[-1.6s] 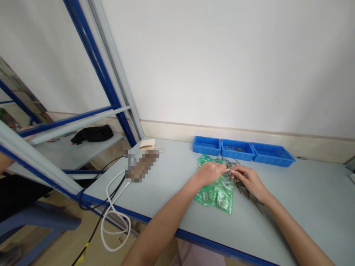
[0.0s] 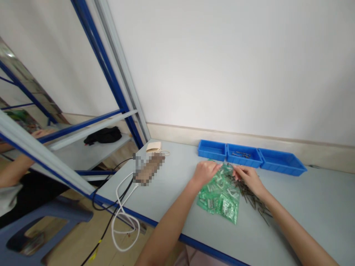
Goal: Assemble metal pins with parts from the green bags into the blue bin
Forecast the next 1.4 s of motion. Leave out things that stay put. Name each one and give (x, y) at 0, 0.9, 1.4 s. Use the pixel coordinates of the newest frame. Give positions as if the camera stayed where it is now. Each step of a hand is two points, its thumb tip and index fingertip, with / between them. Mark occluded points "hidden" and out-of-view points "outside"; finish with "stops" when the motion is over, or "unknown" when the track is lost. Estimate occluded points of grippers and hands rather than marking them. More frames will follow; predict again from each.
left hand: (219, 164)/(214, 170) (151, 157)/(155, 155) (152, 157)/(156, 155)
right hand: (232, 165)/(233, 177) (249, 176)/(249, 181) (248, 178)/(248, 182)

